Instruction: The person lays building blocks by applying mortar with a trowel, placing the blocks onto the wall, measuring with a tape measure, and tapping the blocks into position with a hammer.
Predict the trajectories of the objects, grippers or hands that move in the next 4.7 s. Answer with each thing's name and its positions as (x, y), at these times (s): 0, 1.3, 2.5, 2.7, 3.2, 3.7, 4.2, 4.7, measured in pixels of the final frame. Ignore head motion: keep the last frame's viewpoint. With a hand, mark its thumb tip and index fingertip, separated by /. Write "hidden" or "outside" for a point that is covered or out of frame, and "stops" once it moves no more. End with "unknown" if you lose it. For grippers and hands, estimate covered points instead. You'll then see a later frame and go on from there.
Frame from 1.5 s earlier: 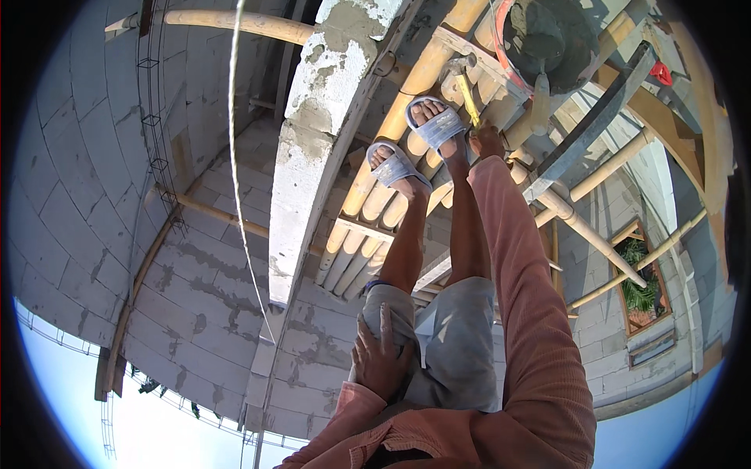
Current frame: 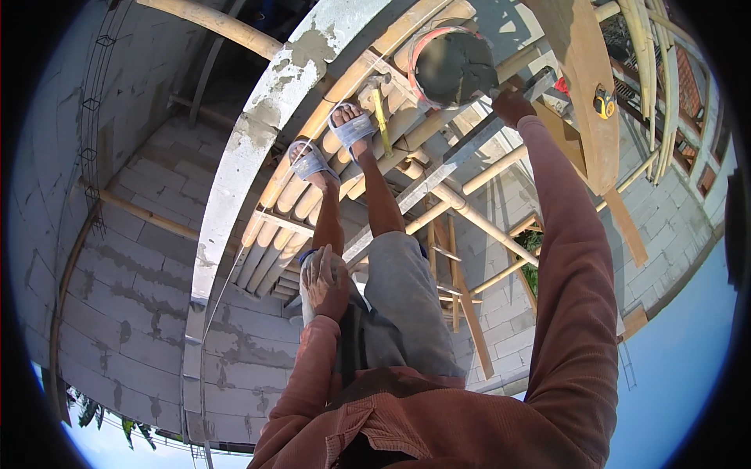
orange mortar bucket: (452, 67) (452, 67) (450, 71) (451, 94) (338, 183) (266, 265) (271, 279) (288, 285)
wooden-handled mortar trowel: (483, 80) (450, 82) (448, 90) (481, 103) (340, 215) (249, 298) (275, 295) (278, 312)
left hand: (342, 268)/(328, 246) (342, 265)/(329, 244) (426, 89)/(419, 82) (429, 128)/(424, 121) (351, 225)/(357, 221) (301, 282)/(307, 277) (307, 287)/(313, 276) (317, 287)/(320, 278)
right hand: (497, 88)/(502, 87) (436, 105)/(438, 102) (456, 114)/(464, 102) (492, 139)/(497, 122) (381, 238)/(377, 205) (269, 305)/(263, 280) (295, 305)/(286, 287) (281, 323)/(273, 308)

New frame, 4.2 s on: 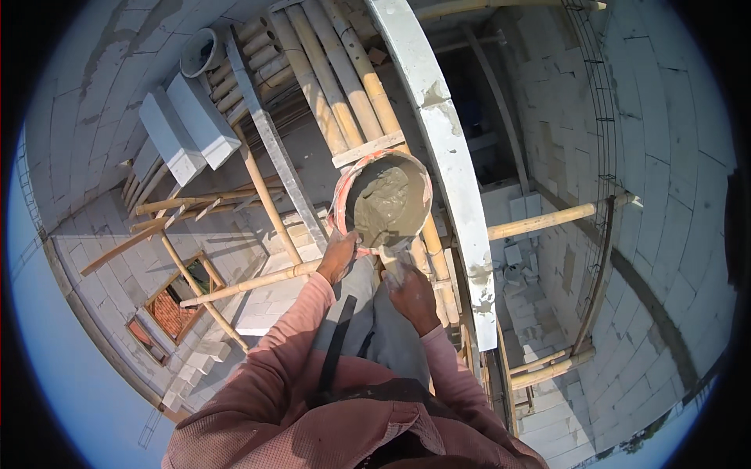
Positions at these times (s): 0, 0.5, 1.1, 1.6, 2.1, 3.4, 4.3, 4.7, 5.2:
orange mortar bucket: (384, 199) (348, 186) (300, 161) (284, 91) (280, 48) (288, 20) (277, 31) (280, 31) (285, 33)
wooden-handled mortar trowel: (386, 226) (349, 194) (290, 156) (286, 76) (280, 51) (300, 58) (344, 28) (402, 53) (427, 87)
left hand: (357, 236)/(359, 236) (337, 225)/(345, 230) (293, 205)/(301, 206) (270, 134)/(275, 137) (260, 84)/(263, 80) (259, 43)/(261, 45) (251, 48)/(252, 52) (253, 47)/(254, 50) (257, 47)/(258, 50)
right hand: (390, 277)/(401, 263) (361, 231)/(373, 216) (303, 188)/(316, 172) (285, 98)/(304, 93) (287, 64)/(300, 55) (274, 98)/(278, 93) (321, 41)/(336, 40) (361, 58)/(374, 56) (387, 74)/(402, 91)

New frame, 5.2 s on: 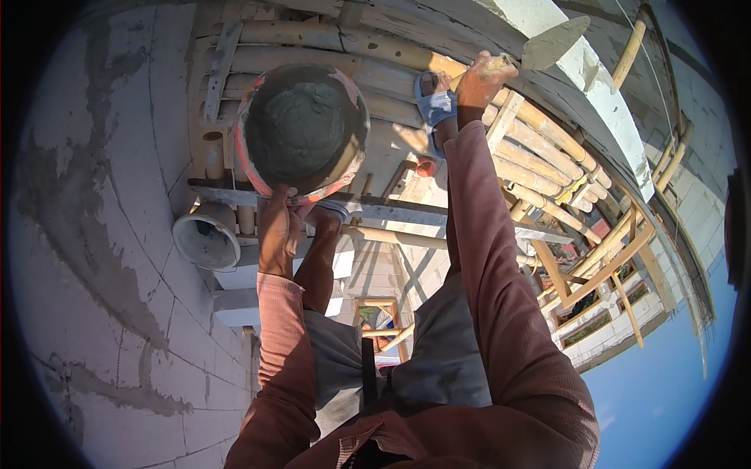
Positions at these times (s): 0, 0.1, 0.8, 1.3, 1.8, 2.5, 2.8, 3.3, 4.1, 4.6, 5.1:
orange mortar bucket: (302, 131) (303, 132) (319, 125) (339, 99) (341, 105) (332, 107) (341, 108) (340, 116) (333, 108) (315, 115) (283, 123)
wooden-handled mortar trowel: (547, 47) (516, 35) (355, 122) (464, 99) (499, 77) (547, 102) (529, 160) (369, 118) (576, 97) (496, 71) (408, 57)
left hand: (286, 183)/(288, 181) (288, 184)/(290, 182) (302, 182)/(304, 185) (299, 151)/(307, 154) (302, 149)/(308, 154) (296, 148)/(299, 156) (305, 151)/(309, 159) (311, 163)/(318, 169) (296, 149)/(301, 155) (286, 164)/(286, 163) (265, 172)/(266, 166)
right hand: (484, 55)/(506, 61) (452, 50)/(478, 48) (369, 160)/(368, 154) (468, 167)/(439, 157) (463, 99)/(480, 93) (513, 111)/(523, 115) (504, 188)/(508, 185) (380, 159)/(383, 150) (520, 100)/(529, 98) (436, 98)/(452, 92) (391, 123)/(402, 110)

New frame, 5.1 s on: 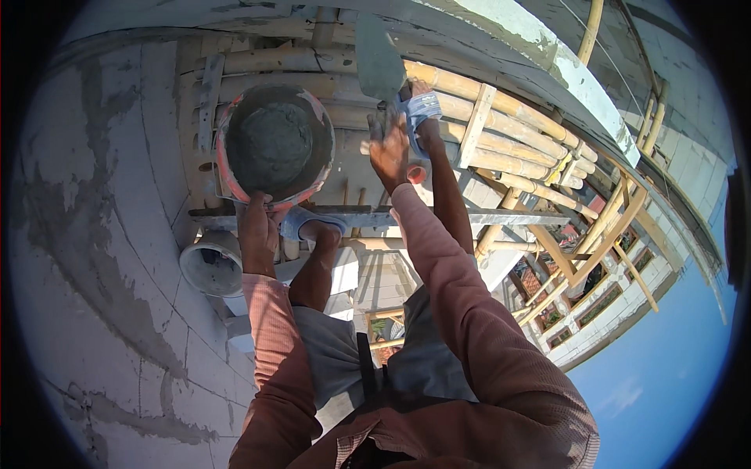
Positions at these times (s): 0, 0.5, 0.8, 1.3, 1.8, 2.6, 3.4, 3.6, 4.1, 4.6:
orange mortar bucket: (275, 144) (291, 139) (293, 126) (317, 108) (328, 129) (356, 118) (313, 151) (316, 158) (343, 122) (391, 103)
wooden-handled mortar trowel: (380, 68) (313, 135) (349, 136) (554, 121) (506, 119) (423, 132) outside outside (532, 64) (440, 121)
left hand: (264, 192)/(263, 187) (279, 186)/(277, 180) (279, 178)/(279, 174) (283, 150)/(285, 149) (299, 174)/(299, 171) (332, 181)/(333, 180) (303, 211)/(303, 209) (307, 218)/(303, 213) (329, 183)/(322, 171) (363, 165)/(357, 161)
right hand: (374, 131)/(382, 118) (316, 169)/(327, 165) (377, 176)/(374, 183) (535, 155)/(526, 139) (484, 151)/(493, 147) (458, 180)/(449, 186) (379, 12)/outside (443, 30)/(459, 12) (518, 123)/(529, 105) (470, 166)/(455, 171)

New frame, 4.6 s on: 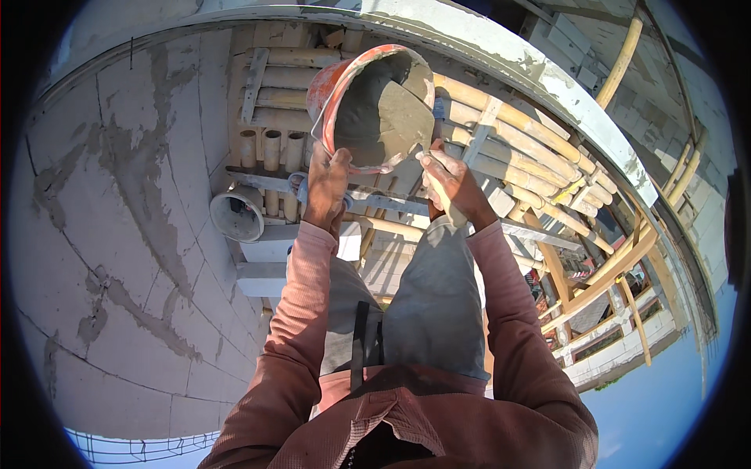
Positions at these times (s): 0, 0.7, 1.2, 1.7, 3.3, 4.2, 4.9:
orange mortar bucket: (372, 108) (354, 122) (367, 118) (392, 115) (406, 116) (373, 141) (385, 142)
wooden-handled mortar trowel: (410, 124) (457, 30) (544, 60) (442, 118) (577, 91) (411, 149) (447, 166)
left hand: (344, 151)/(342, 147) (330, 161)/(331, 163) (343, 157)/(342, 156) (368, 156)/(356, 127) (371, 152)/(368, 147) (345, 191)/(341, 165) (356, 194)/(337, 159)
right hand: (425, 162)/(419, 165) (451, 83)/(468, 63) (531, 93)/(543, 83) (438, 162)/(444, 146) (569, 127)/(575, 119) (451, 169)/(454, 151) (476, 177)/(470, 149)

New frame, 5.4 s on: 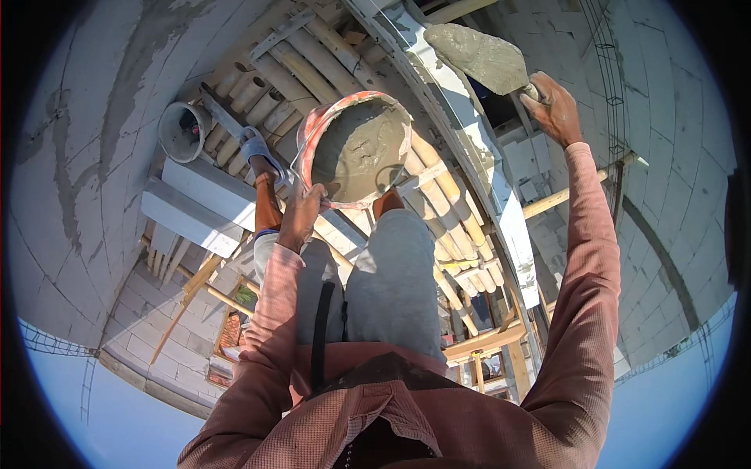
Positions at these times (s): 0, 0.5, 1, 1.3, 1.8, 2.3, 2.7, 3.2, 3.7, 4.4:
orange mortar bucket: (356, 150) (345, 167) (340, 155) (332, 144) (335, 139) (338, 140) (336, 158) (348, 159) (338, 155) (316, 66)
wooden-handled mortar trowel: (486, 61) outside outside (386, 151) (386, 159) (538, 67) (447, 18) outside outside (326, 76)
left hand: (320, 188)/(317, 173) (321, 207)/(317, 191) (318, 194)/(302, 164) (311, 187)/(299, 166) (305, 188)/(302, 175) (312, 190)/(315, 182) (313, 202)/(313, 189) (326, 203)/(326, 191) (320, 190)/(324, 188) (325, 98)/(325, 95)
right hand: (523, 94)/(529, 84) (494, 4)/outside (561, 36)/(589, 34) (445, 183)/(455, 162) (420, 188)/(425, 174) (544, 121)/(546, 103) (466, 38)/(480, 34) (479, 11)/(498, 4) outside (337, 86)/(342, 97)

